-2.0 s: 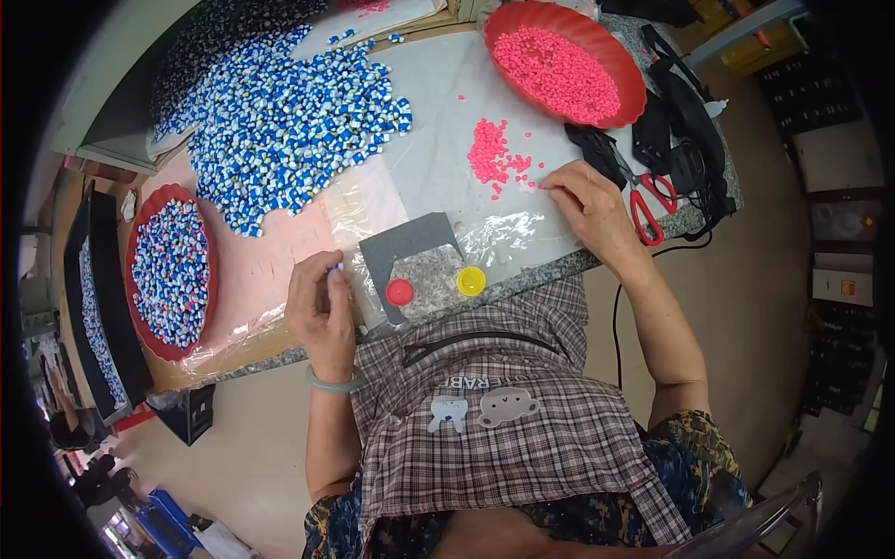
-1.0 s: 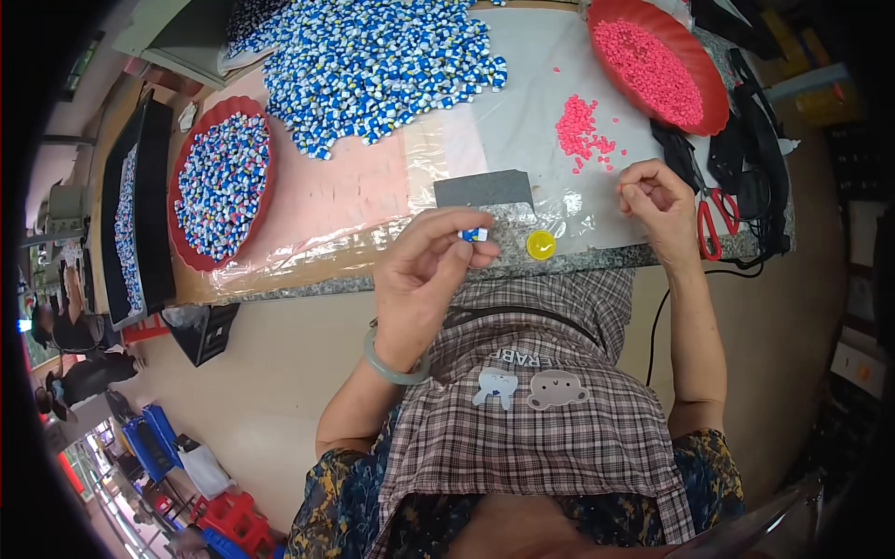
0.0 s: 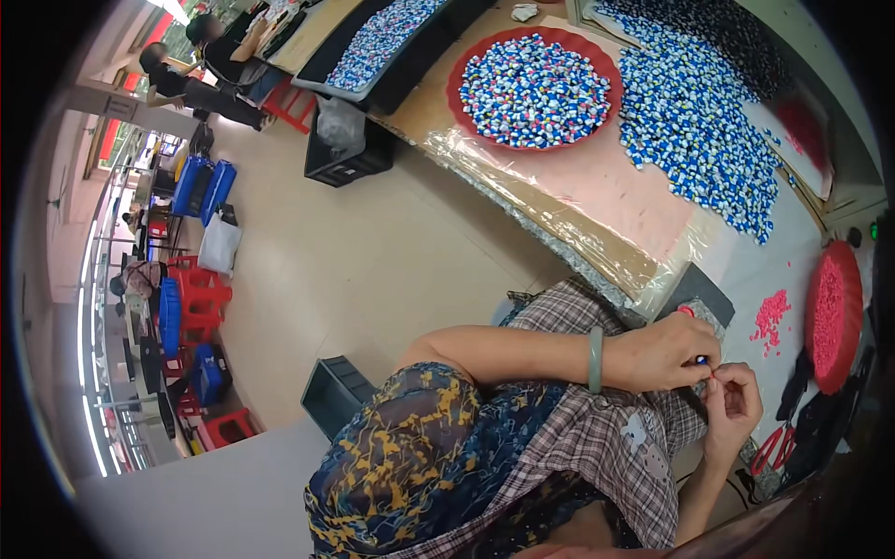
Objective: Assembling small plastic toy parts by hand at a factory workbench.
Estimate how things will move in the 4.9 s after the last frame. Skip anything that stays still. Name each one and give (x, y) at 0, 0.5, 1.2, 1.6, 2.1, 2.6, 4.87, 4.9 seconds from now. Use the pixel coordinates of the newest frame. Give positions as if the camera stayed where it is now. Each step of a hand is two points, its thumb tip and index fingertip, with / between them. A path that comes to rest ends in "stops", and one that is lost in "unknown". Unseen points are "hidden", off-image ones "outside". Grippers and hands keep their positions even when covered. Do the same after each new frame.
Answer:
blue and white toy piece: (699, 361) (689, 351) (680, 365) (675, 372) (671, 373) (667, 374) (654, 247) (652, 243)
small pink plastic part: (713, 373) (701, 366) (694, 374) (708, 380) (707, 365) hidden (661, 248) (658, 243)
left hand: (704, 372)/(708, 363) (692, 362)/(698, 359) (689, 369)/(690, 369) (674, 378)/(682, 376) unknown
right hand: (712, 380)/(719, 376) (699, 372)/(706, 364) (698, 377)/(708, 374) (708, 383)/(718, 379) (710, 374)/(717, 368) (710, 375)/(716, 366) (749, 335)/(754, 325) (748, 334)/(752, 325)

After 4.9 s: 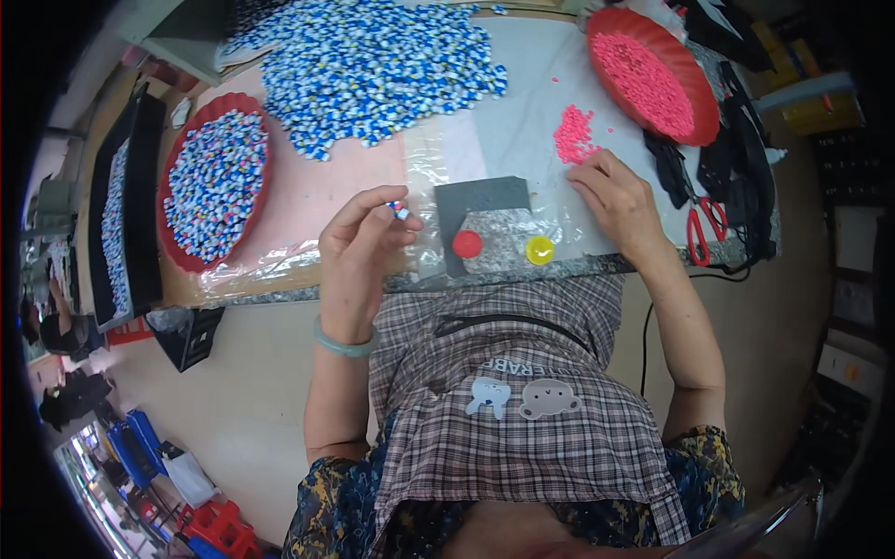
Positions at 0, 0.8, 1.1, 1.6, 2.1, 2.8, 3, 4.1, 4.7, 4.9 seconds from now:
blue and white toy piece: (399, 210) hidden hidden hidden hidden hidden (499, 286) (475, 294) (474, 290) (480, 281)
blue and white toy piece: hidden hidden hidden (371, 155) (465, 249) (523, 284) (522, 286) (519, 297) (517, 289) (529, 276)
small pink plastic part: hidden hidden hidden (593, 206) (594, 243) (552, 277) (551, 286) (558, 253) (562, 250) (570, 256)
left hand: (381, 206)/(399, 187) (376, 142)/(368, 136) (383, 141)/(377, 136) (381, 153)/(378, 145) (500, 248)/(501, 244) (540, 280)/(540, 271) (539, 292)/(539, 284) (511, 296)/(523, 281) (508, 291)/(518, 276) (517, 283)/(525, 263)
right hand: (583, 182)/(580, 171) (594, 188)/(593, 177) (594, 193)/(590, 183) (594, 211)/(597, 207) (596, 244)/(603, 238) (555, 283)/(562, 270) (558, 288)/(561, 280) (571, 255)/(570, 246) (576, 252)/(572, 244) (577, 258)/(577, 250)

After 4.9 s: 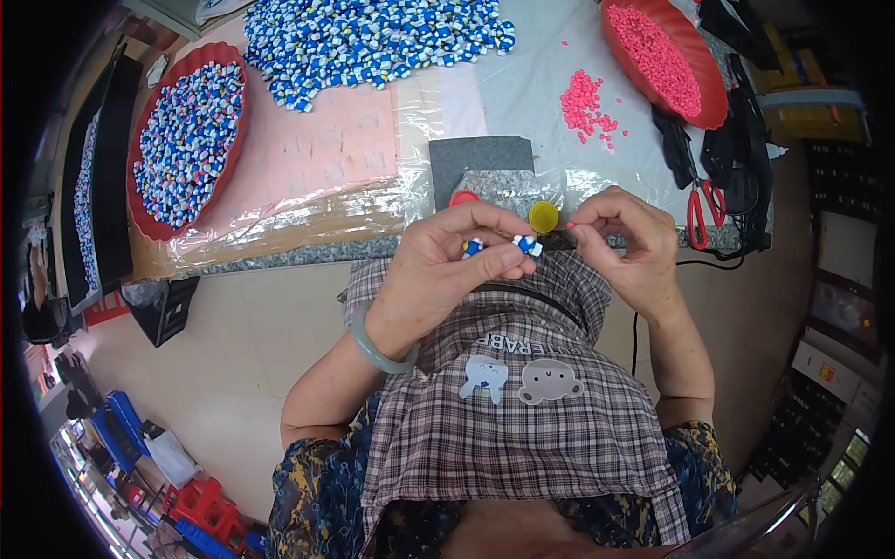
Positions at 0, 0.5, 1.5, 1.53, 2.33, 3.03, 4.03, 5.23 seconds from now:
blue and white toy piece: (473, 247) (483, 241) (390, 214) (383, 213) hidden hidden hidden hidden
blue and white toy piece: (527, 245) (535, 236) (396, 201) (388, 196) hidden hidden hidden hidden
small pink plastic part: (571, 225) (547, 238) hidden hidden hidden hidden hidden hidden
blue and white toy piece: hidden hidden hidden hidden hidden (393, 104) (539, 214) (548, 233)
small pink plastic part: hidden hidden hidden hidden (608, 156) (603, 155) (572, 200) (584, 221)
left hand: (515, 251)/(524, 229) (528, 248)/(532, 223) (394, 170)/(428, 179) (382, 169)/(413, 175) (385, 90)/(374, 71) (397, 119)/(400, 101) (534, 196)/(543, 196) (545, 221)/(557, 217)
right hand: (578, 227)/(579, 219) (553, 240)/(558, 228) (623, 147)/(624, 139) (622, 147)/(624, 140) (626, 163)/(623, 154) (624, 166)/(621, 154) (578, 205)/(586, 193) (583, 227)/(591, 213)

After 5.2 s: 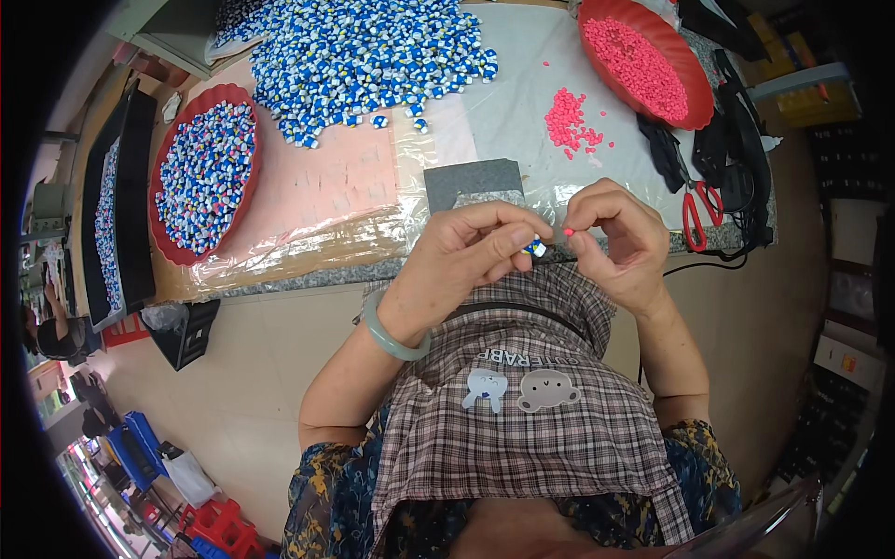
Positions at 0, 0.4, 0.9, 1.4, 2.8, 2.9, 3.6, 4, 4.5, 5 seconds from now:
blue and white toy piece: (534, 246) (508, 235) (505, 240) (517, 234) (384, 203) (377, 200) hidden hidden hidden hidden
small pink plastic part: (569, 232) (550, 239) (549, 239) (548, 238) (395, 194) (388, 186) hidden hidden hidden hidden
blue and white toy piece: (421, 124) (421, 124) (421, 124) (421, 124) (421, 124) (421, 124) (423, 121) (456, 162) (510, 223) (514, 240)
small pink plastic part: hidden hidden hidden hidden hidden hidden hidden hidden (561, 230) (547, 243)
left hand: (529, 235)/(543, 230) (501, 239)/(515, 221) (496, 247)/(508, 228) (511, 246)/(516, 226) (379, 172)/(404, 173) (376, 168)/(398, 168) (425, 129)/(425, 120) (451, 169)/(465, 150) (536, 225)/(535, 217) (538, 246)/(534, 242)
right hand: (569, 238)/(574, 224) (566, 240)/(566, 230) (562, 239)/(556, 226) (558, 240)/(557, 229) (579, 158)/(578, 148) (576, 158)/(575, 148) (583, 174)/(579, 162) (585, 179)/(584, 170) (567, 231)/(576, 213) (553, 245)/(556, 224)

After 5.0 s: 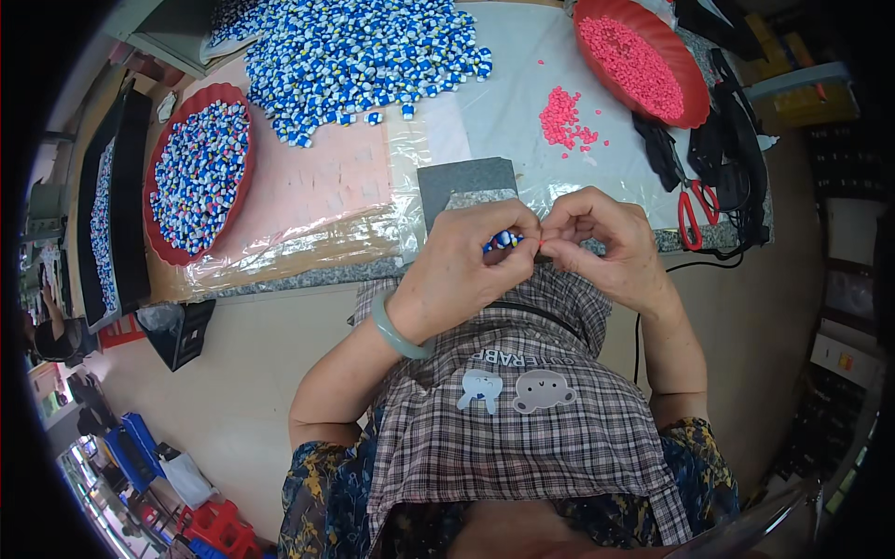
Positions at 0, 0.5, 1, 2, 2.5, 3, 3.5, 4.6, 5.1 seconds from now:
blue and white toy piece: (508, 239) (501, 238) (525, 244) (486, 236) (505, 235) (522, 226) (523, 229) hidden hidden
small pink plastic part: (541, 242) (542, 243) (567, 229) (559, 225) (556, 224) (553, 230) (535, 231) hidden hidden
left hand: (532, 245)/(528, 240) (534, 244)/(533, 244) (523, 225)/(546, 235) (481, 231)/(499, 221) (494, 231)/(512, 212) (512, 235)/(523, 209) (521, 242)/(529, 216) (191, 136)/(199, 117) (378, 128)/(382, 114)
right hand: (547, 244)/(550, 223) (548, 247)/(553, 236) (565, 231)/(569, 220) (556, 241)/(552, 230) (560, 228)/(560, 221) (559, 232)/(559, 220) (548, 233)/(547, 222) (583, 204)/(579, 195) (600, 184)/(600, 181)

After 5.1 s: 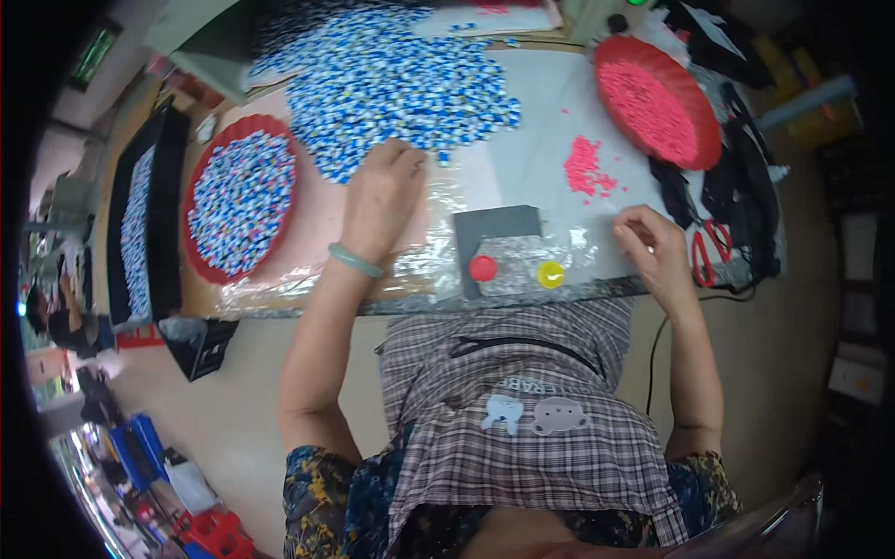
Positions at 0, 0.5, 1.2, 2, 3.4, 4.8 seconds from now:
blue and white toy piece: hidden hidden (559, 285) (548, 297) (535, 275) hidden
left hand: (419, 170)/(424, 157) (414, 176)/(421, 164) (557, 272)/(562, 262) (551, 281)/(554, 278) (528, 285)/(534, 263) (431, 213)/(444, 198)
right hand: (621, 229)/(621, 227) (599, 205)/(596, 194) (576, 273)/(579, 261) (569, 278)/(569, 274) (569, 288)/(570, 277) (629, 207)/(627, 199)

